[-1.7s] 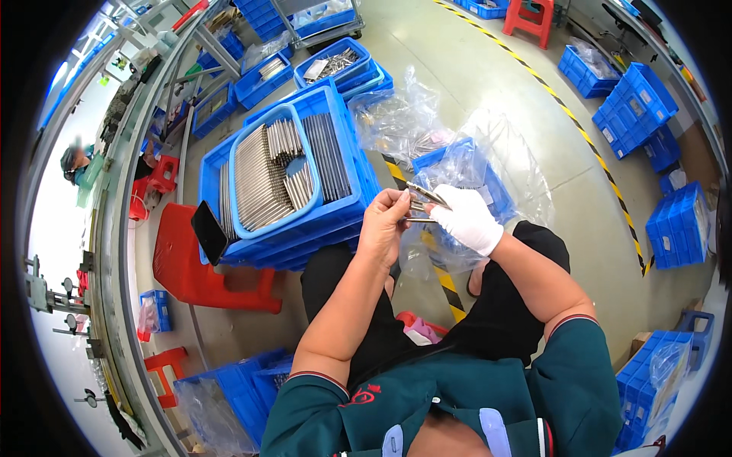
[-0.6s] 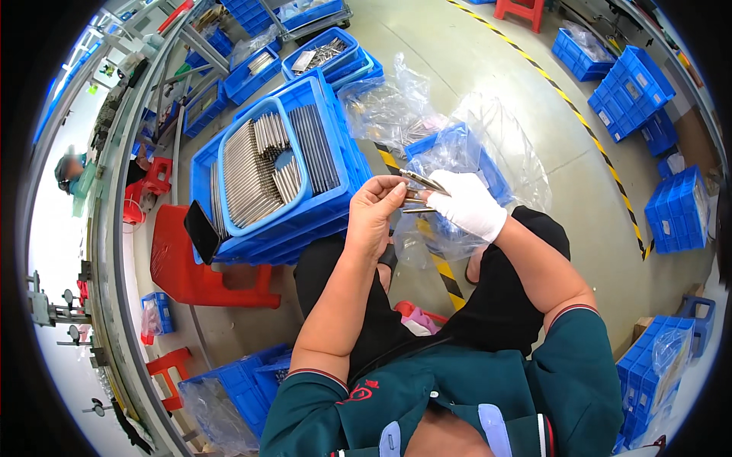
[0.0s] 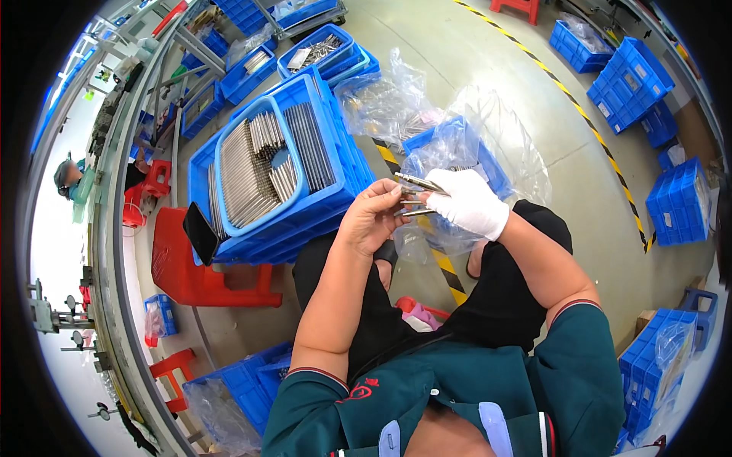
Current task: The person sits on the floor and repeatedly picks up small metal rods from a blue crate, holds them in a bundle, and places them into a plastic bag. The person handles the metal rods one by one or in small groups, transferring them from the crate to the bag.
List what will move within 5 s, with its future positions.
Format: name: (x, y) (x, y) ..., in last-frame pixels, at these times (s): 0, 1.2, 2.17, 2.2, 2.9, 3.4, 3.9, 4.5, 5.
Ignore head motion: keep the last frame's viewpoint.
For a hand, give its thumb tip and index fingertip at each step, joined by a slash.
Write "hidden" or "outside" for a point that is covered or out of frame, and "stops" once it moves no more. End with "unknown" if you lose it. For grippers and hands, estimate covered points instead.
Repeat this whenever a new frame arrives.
bundle of metal rods: (419, 193) (423, 189) (418, 191) (418, 190) (419, 190) (418, 190) (437, 195) (460, 190) (519, 164)
single metal rod: hidden hidden hidden hidden hidden hidden hidden (450, 182) (390, 67)
left hand: (397, 188)/(398, 189) (365, 173)/(373, 181) (390, 182)/(400, 180) (390, 182)/(400, 180) (396, 181)/(400, 187) (400, 182)/(406, 186) (374, 177)/(379, 188) (457, 191)/(457, 200) (371, 75)/(381, 88)
right hand: (424, 198)/(434, 195) (429, 195)/(437, 193) (423, 195)/(432, 194) (422, 195)/(432, 195) (423, 196)/(435, 194) (423, 196)/(434, 193) (449, 198)/(455, 195) (461, 199)/(464, 202) (521, 170)/(519, 177)

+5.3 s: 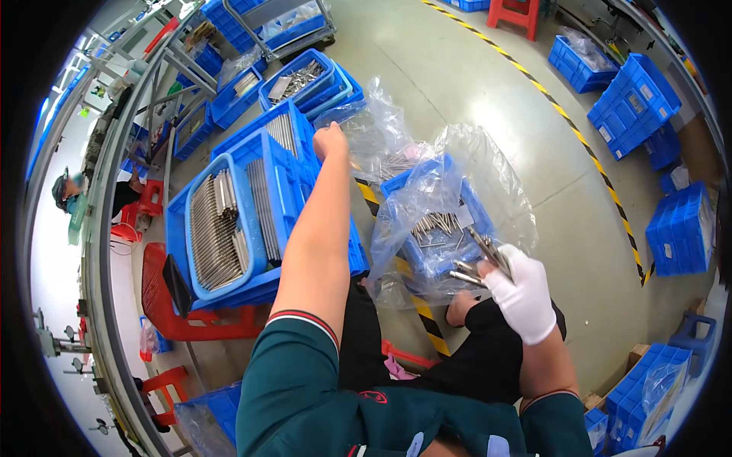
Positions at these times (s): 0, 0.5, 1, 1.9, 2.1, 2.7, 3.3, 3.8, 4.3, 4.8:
bundle of metal rods: (483, 260) (487, 270) (461, 264) (371, 271) (364, 273) (354, 275) (356, 280) (355, 283) (347, 284) (349, 275)
left hand: (334, 124)/(333, 133) (369, 153)/(360, 157) (368, 156)/(371, 157) (326, 243)/(337, 227) (328, 255)/(341, 237) (317, 253)/(328, 241) (297, 246)/(326, 236) (297, 276)/(330, 235) (271, 255)/(305, 226) (316, 256)/(331, 253)
right hand: (482, 268)/(487, 269) (487, 280)/(495, 273) (460, 275)/(468, 271) (373, 280)/(383, 287) (367, 283)/(377, 285) (357, 286)/(369, 283) (359, 290)/(371, 285) (356, 293)/(365, 292) (348, 293)/(359, 303) (351, 284)/(355, 290)

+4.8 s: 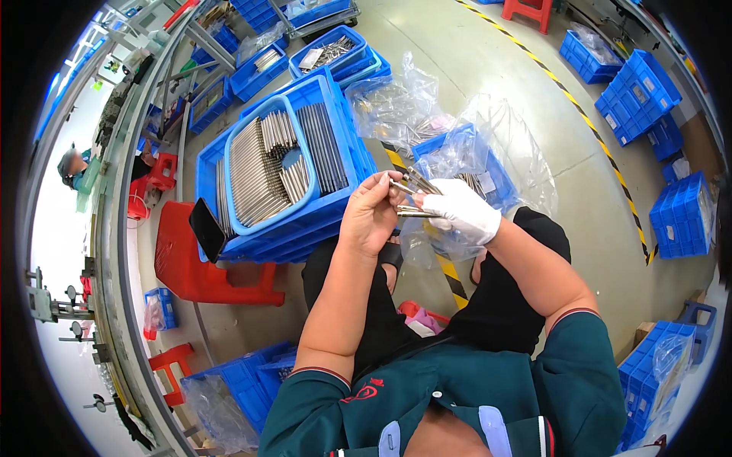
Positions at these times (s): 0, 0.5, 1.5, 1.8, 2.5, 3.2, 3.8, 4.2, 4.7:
bundle of metal rods: (416, 193) (424, 193) (422, 206) (423, 203) (419, 212) (419, 231) (423, 200) (422, 189) (420, 223)
left hand: (383, 178)/(396, 176) (395, 180)/(404, 177) (406, 196)/(404, 194) (394, 185)/(394, 186) (393, 184)/(396, 185) (399, 170)/(413, 182) (420, 178)/(433, 166) (408, 177)/(421, 178) (416, 175)/(410, 178)
right hand: (419, 200)/(419, 210) (424, 198)/(428, 209) (420, 208)/(432, 216) (421, 209)/(434, 217) (418, 215)/(433, 224) (407, 228)/(413, 235) (413, 161)/(411, 164) (419, 162)/(417, 174) (412, 216)/(409, 230)

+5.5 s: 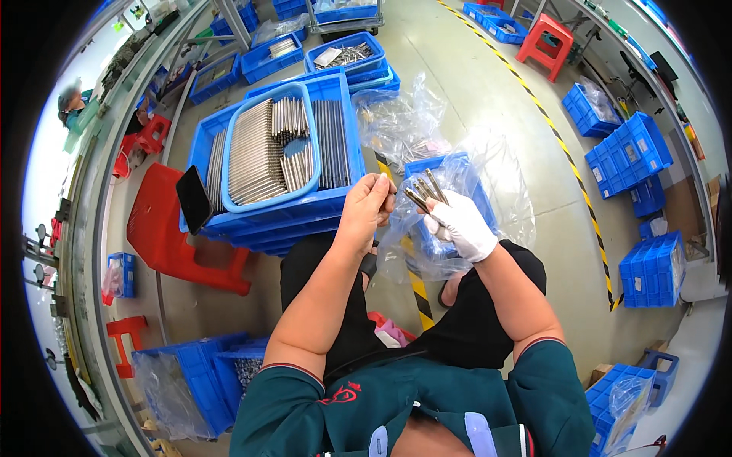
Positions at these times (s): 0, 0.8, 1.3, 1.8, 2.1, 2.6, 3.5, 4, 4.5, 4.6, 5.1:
bundle of metal rods: (427, 192) (424, 195) (426, 194) (424, 201) (422, 206) (424, 204) (425, 203) (418, 210) (420, 206) (421, 206) (417, 220)
left hand: (385, 177)/(393, 191) (400, 190)/(400, 199) (392, 185)/(396, 192) (403, 194)/(406, 200) (400, 199)/(404, 204) (398, 196)/(407, 197) (397, 195)/(396, 199) (405, 200)/(403, 204) (403, 201)/(397, 202) (397, 196)/(393, 198) (404, 206)/(402, 206)
right hand: (431, 201)/(424, 214) (427, 206)/(433, 205) (431, 202)/(434, 203) (428, 210)/(432, 215) (426, 215)/(431, 216) (429, 212)/(430, 217) (431, 210)/(433, 218) (421, 211)/(427, 223) (420, 212)/(427, 217) (422, 212)/(428, 217) (418, 222)/(425, 231)

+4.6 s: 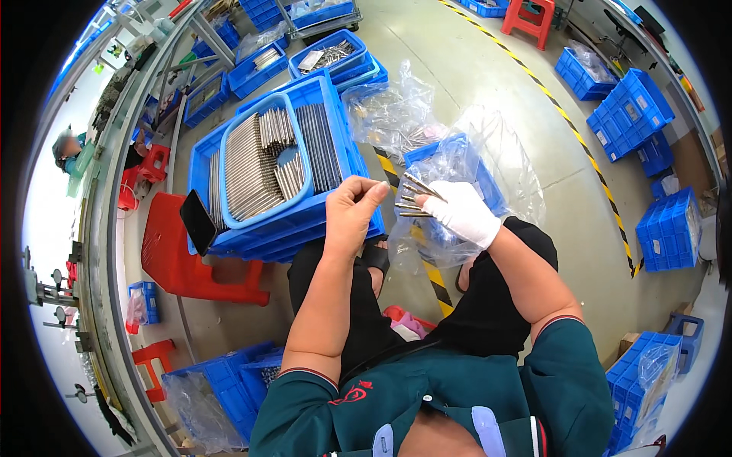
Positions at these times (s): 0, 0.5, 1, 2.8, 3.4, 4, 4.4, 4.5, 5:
bundle of metal rods: (416, 197) (414, 211) (417, 209) (404, 216) (408, 224) (411, 218) (423, 218) (424, 209) (303, 166)
left hand: (390, 189)/(387, 193) (398, 199)/(397, 199) (388, 191)/(389, 194) (384, 188)/(397, 194) (393, 195)/(397, 198) (401, 191)/(408, 200) (359, 178)/(364, 192) (371, 182)/(375, 196) (424, 209)/(416, 216)
right hand: (417, 203)/(425, 206) (414, 214)/(424, 221) (417, 214)/(427, 220) (410, 218)/(418, 230) (411, 225)/(422, 237) (414, 217)/(425, 232) (428, 213)/(434, 226) (431, 199)/(435, 214) (326, 178)/(330, 164)

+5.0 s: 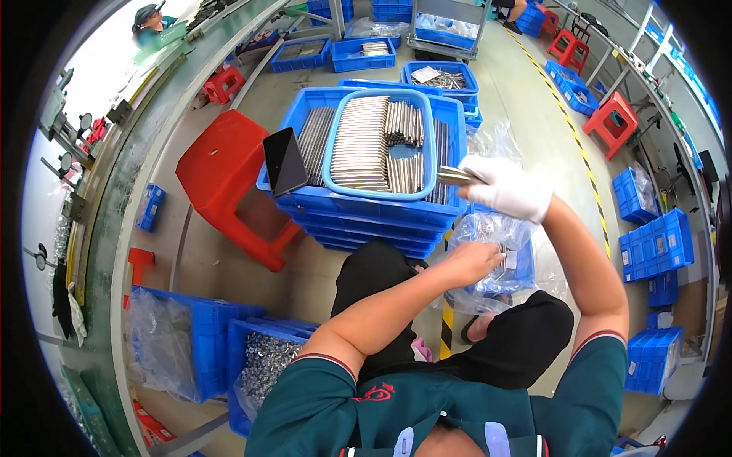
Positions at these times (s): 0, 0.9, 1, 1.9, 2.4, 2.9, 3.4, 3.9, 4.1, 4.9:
bundle of metal rods: (457, 176) (399, 173) (399, 173) (403, 172) (403, 172) hidden hidden hidden hidden hidden
left hand: (502, 257)/(488, 259) (506, 251)/(494, 254) (506, 251)/(495, 254) (500, 239)/(502, 245) (492, 221)/(497, 227) (491, 218)/(495, 228) stops
right hand: (464, 195)/(468, 185) (410, 171)/(392, 163) (410, 169)/(394, 159) (536, 188)/(536, 186) (506, 264)/(507, 265) (498, 276)/(496, 277) (493, 288)/(492, 288) (491, 291)/(491, 292) (489, 286)/(488, 285) (474, 276)/(471, 277)

